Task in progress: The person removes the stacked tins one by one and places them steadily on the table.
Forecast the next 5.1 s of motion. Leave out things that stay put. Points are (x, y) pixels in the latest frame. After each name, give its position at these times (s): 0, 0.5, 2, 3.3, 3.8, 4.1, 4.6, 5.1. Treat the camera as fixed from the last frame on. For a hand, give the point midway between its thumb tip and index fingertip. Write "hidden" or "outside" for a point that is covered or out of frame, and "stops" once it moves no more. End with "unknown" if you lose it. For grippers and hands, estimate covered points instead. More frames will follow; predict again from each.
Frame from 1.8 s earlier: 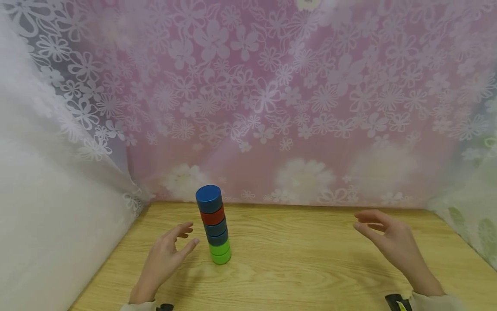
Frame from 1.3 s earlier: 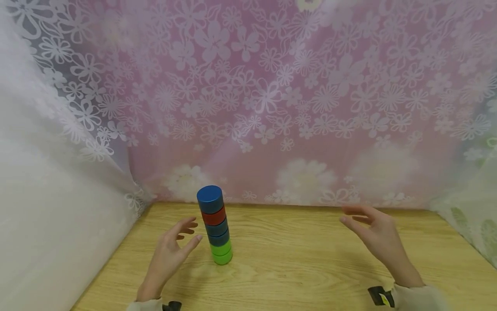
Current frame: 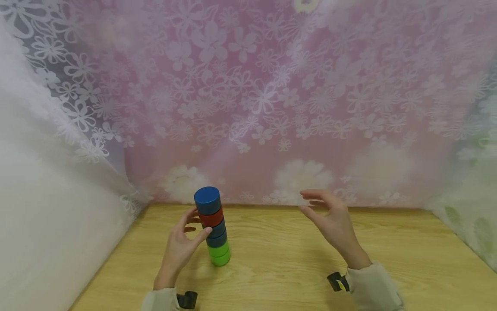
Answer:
blue round tin: (208, 200) (208, 200) (208, 200) (208, 200) (210, 199) (215, 197) (226, 198) (238, 199)
right hand: (305, 201) (285, 198) (239, 198) (216, 198) (216, 199) (220, 198) (232, 199) (244, 200)

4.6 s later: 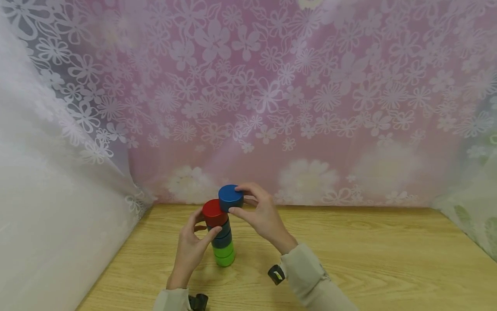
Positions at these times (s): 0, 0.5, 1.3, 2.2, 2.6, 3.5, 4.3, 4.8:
blue round tin: (231, 198) (242, 199) (255, 208) (269, 219) (272, 222) (278, 228) (279, 231) (280, 235)
right hand: (237, 199) (249, 200) (261, 211) (274, 222) (277, 225) (282, 231) (284, 233) (285, 238)

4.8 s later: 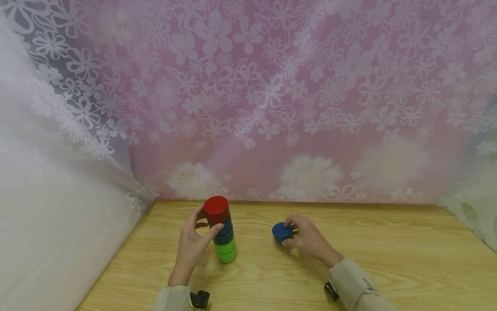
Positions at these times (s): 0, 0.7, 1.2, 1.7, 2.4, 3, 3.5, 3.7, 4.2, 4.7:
left hand: (222, 213) (222, 213) (223, 214) (227, 220) stops
right hand: (287, 235) (289, 240) (288, 225) (285, 218) (271, 211) (262, 207) (253, 207) (249, 206) (239, 207) (232, 208)

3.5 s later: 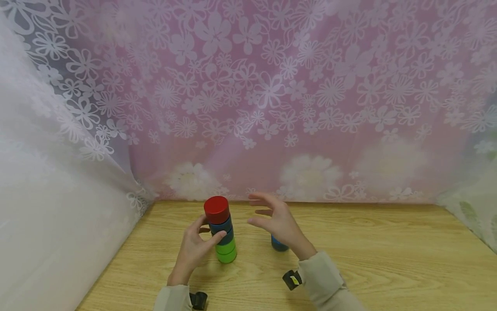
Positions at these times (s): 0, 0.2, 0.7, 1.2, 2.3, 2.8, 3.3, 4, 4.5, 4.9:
red round tin: (217, 210) (217, 210) (217, 210) (217, 210) (217, 210) (219, 209) (225, 209) (236, 211) (244, 212) (251, 213)
right hand: (253, 206) (249, 206) (239, 206) (232, 208) (222, 208) (224, 209) (230, 209) (241, 212) (249, 213) (255, 215)

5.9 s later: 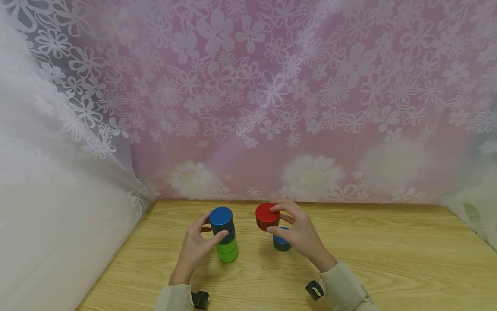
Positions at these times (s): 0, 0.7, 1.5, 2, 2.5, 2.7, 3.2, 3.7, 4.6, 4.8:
red round tin: (267, 217) (277, 218) (286, 220) (291, 222) (295, 223) (298, 224) (301, 226) (302, 228) (303, 237) (302, 238)
right hand: (273, 220) (282, 222) (289, 224) (294, 226) (300, 228) (302, 230) (306, 231) (307, 234) (310, 242) (309, 243)

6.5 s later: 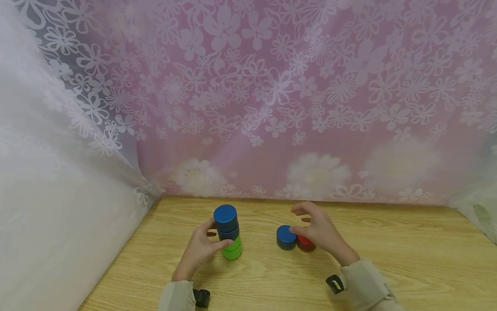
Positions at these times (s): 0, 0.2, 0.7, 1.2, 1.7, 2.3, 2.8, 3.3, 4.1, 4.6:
right hand: (295, 219) (289, 216) (278, 213) (266, 213) (257, 213) (247, 214) (242, 213) (238, 212) (231, 214) (231, 218)

